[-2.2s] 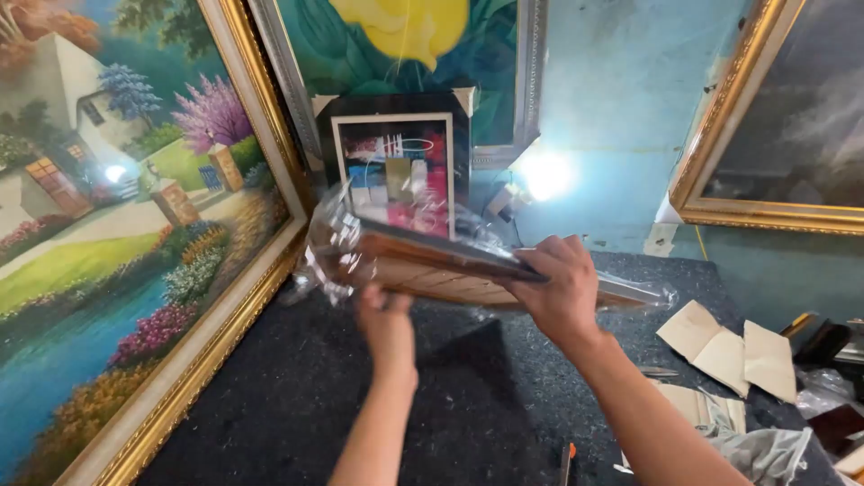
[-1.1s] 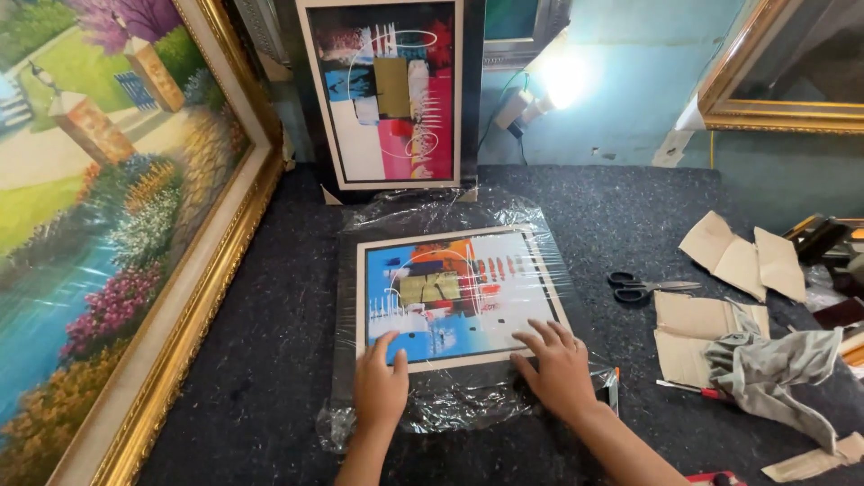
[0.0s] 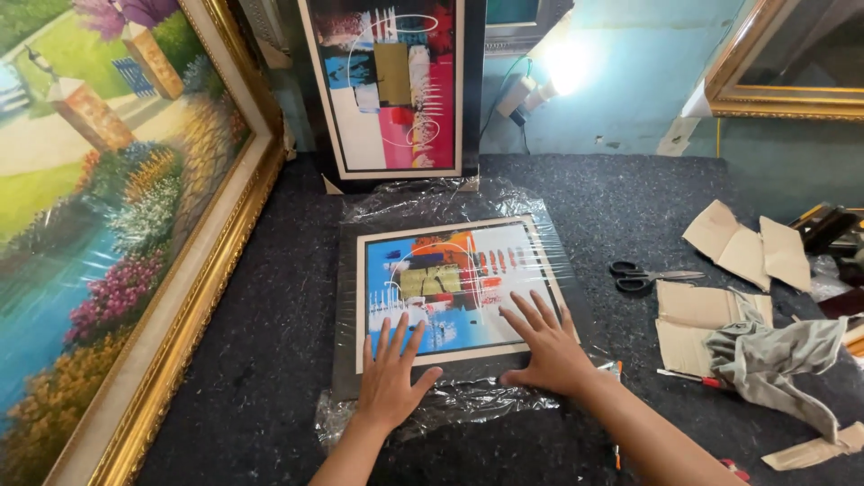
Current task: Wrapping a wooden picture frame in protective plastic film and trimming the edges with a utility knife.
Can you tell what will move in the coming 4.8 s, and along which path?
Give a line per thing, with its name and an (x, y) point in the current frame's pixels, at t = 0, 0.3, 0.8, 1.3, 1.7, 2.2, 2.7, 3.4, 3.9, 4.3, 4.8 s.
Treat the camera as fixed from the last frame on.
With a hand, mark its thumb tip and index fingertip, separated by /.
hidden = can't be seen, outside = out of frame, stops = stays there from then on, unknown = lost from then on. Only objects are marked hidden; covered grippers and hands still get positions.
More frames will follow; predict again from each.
plastic-wrapped framed abstract painting: (452, 294) (455, 294) (458, 286) (463, 240) (446, 203) (449, 205) (462, 211) (469, 215) (464, 209) stops
left hand: (441, 369)/(424, 321) (450, 399)/(430, 343) (440, 385)/(427, 336) (436, 242)/(410, 233) (407, 153)/(380, 152) (409, 144)/(381, 127) (412, 158)/(408, 109) (416, 143)/(414, 133) (416, 143)/(417, 140) (443, 111)/(409, 133) (435, 129)/(440, 114)
right hand: (503, 382)/(500, 307) (499, 390)/(493, 334) (501, 372)/(497, 328) (537, 248)/(528, 202) (511, 148)/(502, 116) (521, 127)/(519, 100) (512, 125)/(503, 85) (536, 121)/(529, 111) (534, 123)/(522, 114) (510, 108)/(519, 105) (511, 118)/(498, 91)

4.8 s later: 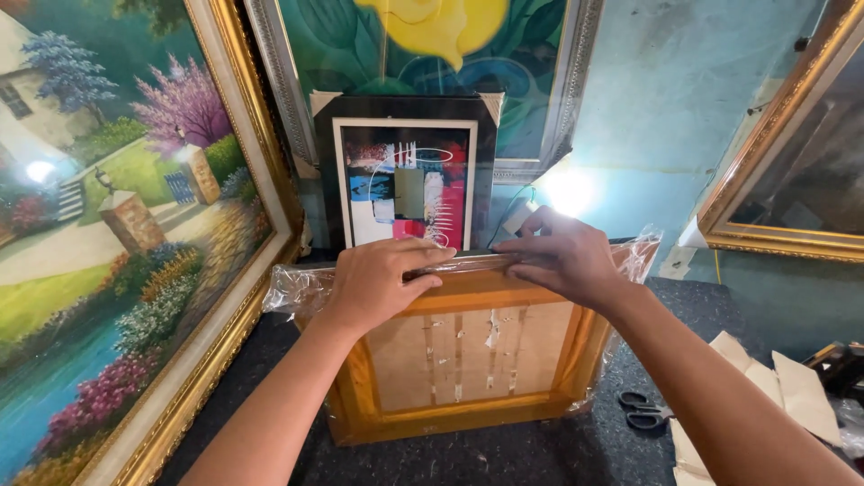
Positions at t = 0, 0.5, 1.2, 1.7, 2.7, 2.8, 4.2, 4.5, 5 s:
metal stapler with orange tip: hidden hidden hidden hidden outside outside (580, 273) (513, 272) (495, 272)
left hand: (441, 276)/(446, 262) (440, 275)/(455, 270) (469, 238)/(437, 246) (463, 257)/(437, 254) (476, 249)/(433, 253) (472, 248)/(429, 254) (474, 262)/(444, 258) (468, 266)/(436, 253) (469, 271)/(437, 260)
right hand: (512, 266)/(501, 243) (519, 259)/(509, 256) (510, 252)/(501, 252) (509, 260)/(494, 257) outside outside (561, 256)/(545, 246) (503, 272)/(494, 257) (493, 275)/(488, 261)

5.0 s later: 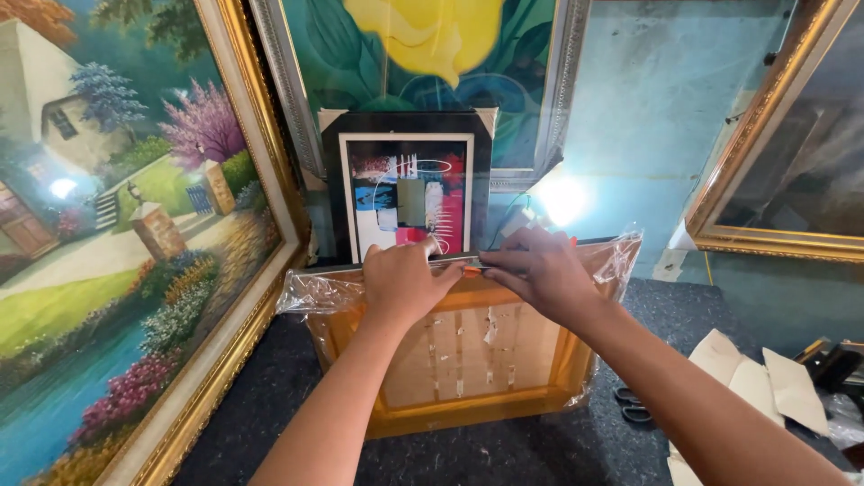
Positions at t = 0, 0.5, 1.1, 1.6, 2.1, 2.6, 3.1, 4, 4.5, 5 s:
metal stapler with orange tip: (489, 265) (489, 261) (489, 261) (485, 260) (488, 266) (514, 275) (504, 325) (466, 259) (462, 261) (472, 258)
left hand: (466, 266)/(438, 258) (465, 267)/(437, 256) (475, 270)/(437, 254) (477, 276)/(438, 263) (454, 265)/(437, 260) (447, 257)/(439, 255) (442, 255)/(443, 257) (442, 262)/(441, 258) (457, 272)/(440, 264) (462, 271)/(441, 256)
right hand: (488, 271)/(484, 259) (490, 273)/(499, 250) (491, 271)/(502, 244) (486, 270)/(500, 248) (501, 269)/(495, 254) (498, 276)/(505, 262) (488, 256)/(491, 281) (478, 270)/(470, 256) (475, 269)/(471, 259) (468, 276)/(475, 249)

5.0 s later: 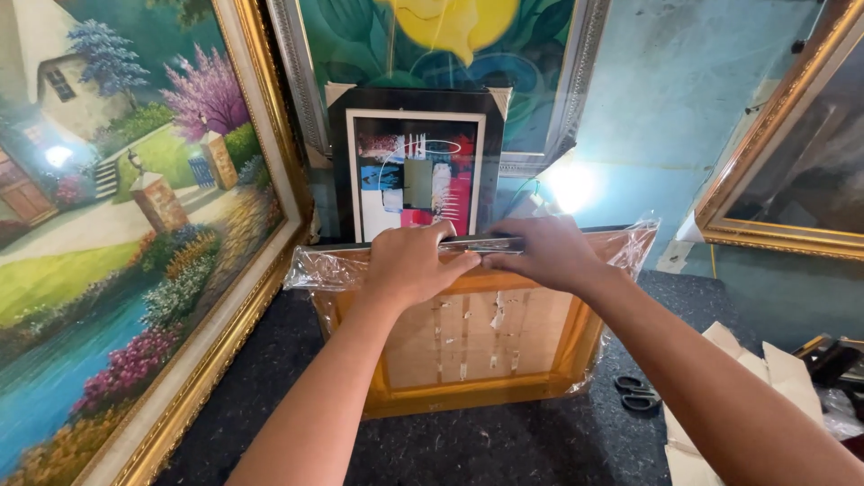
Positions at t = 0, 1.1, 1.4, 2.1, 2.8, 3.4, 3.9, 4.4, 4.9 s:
plastic-wrapped framed abstract painting: (471, 327) (472, 331) (468, 324) (467, 313) (482, 344) (532, 256) (497, 260) (505, 358) (467, 412)
metal stapler with orange tip: (489, 244) (493, 255) (510, 277) outside outside outside stops
left hand: (478, 258)/(455, 242) (479, 272)/(453, 242) (471, 252)/(448, 240) (479, 237)/(440, 220) (508, 291)/(452, 270) (382, 276)/(371, 306) (408, 343)/(434, 326) (412, 355)/(463, 328) outside
right hand: (482, 263)/(488, 235) (489, 261)/(487, 226) (506, 283)/(506, 260) outside (606, 469)/(598, 461) (648, 344)/(657, 315) (687, 261)/(680, 253) (522, 373)/(523, 381) outside

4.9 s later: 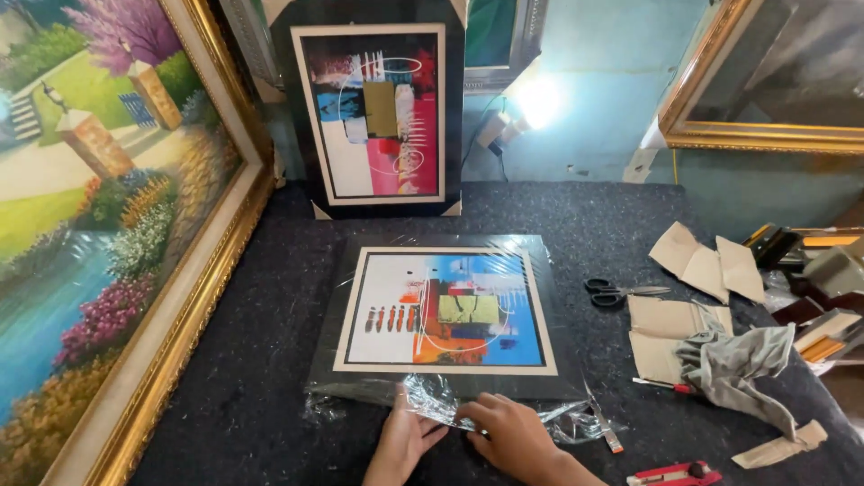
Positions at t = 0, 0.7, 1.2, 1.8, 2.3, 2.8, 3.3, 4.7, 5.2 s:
plastic-wrapped framed abstract painting: (443, 313) (435, 306) (426, 318) stops
left hand: (400, 390)/(429, 395) (396, 365)/(384, 337) (384, 410)/(375, 368) stops
right hand: (471, 433)/(457, 420) (481, 363)/(488, 338) (495, 381)/(498, 358) (496, 384)/(499, 361) (495, 383)/(498, 360) (493, 382)/(496, 360) (493, 381)/(497, 361) (493, 381)/(497, 361) (464, 414)/(469, 369)

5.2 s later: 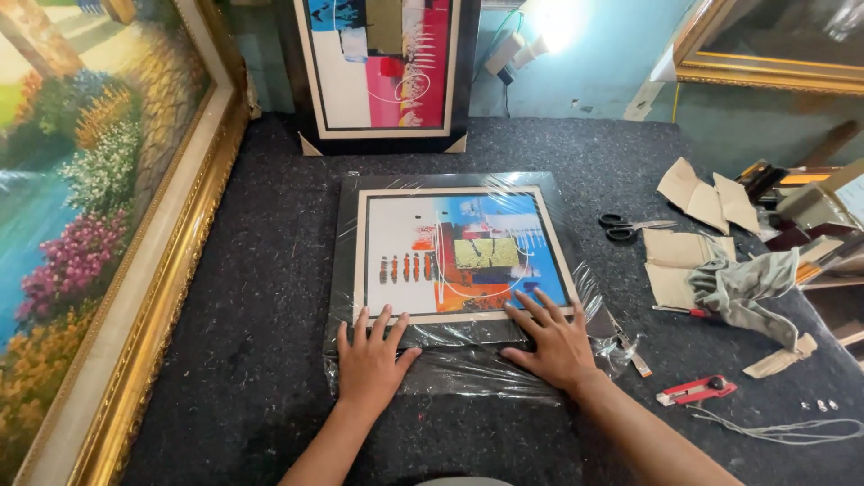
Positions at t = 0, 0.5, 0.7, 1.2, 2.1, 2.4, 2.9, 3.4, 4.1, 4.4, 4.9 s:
plastic-wrapped framed abstract painting: (462, 254) (452, 251) (453, 250) (470, 242) (457, 142) (470, 154) (503, 170) (502, 162) (517, 158) (512, 158) (525, 153)
left hand: (419, 350)/(404, 313) (407, 345)/(409, 311) (406, 340)/(428, 314) (416, 266)/(428, 241) (368, 129)/(331, 74) (435, 124)/(410, 91) (476, 75)/(454, 58) (464, 89)/(464, 42) (479, 74)/(474, 40) (481, 82)/(472, 34) (510, 69)/(475, 38)
right hand: (502, 349)/(504, 304) (489, 348)/(482, 308) (491, 341)/(476, 310) (530, 260)/(516, 233) (525, 88)/(535, 84) (528, 121)/(535, 101) (567, 85)/(573, 62) (571, 96)/(553, 24) (615, 93)/(594, 26) (753, 108)/(744, 43) (618, 89)/(611, 89)

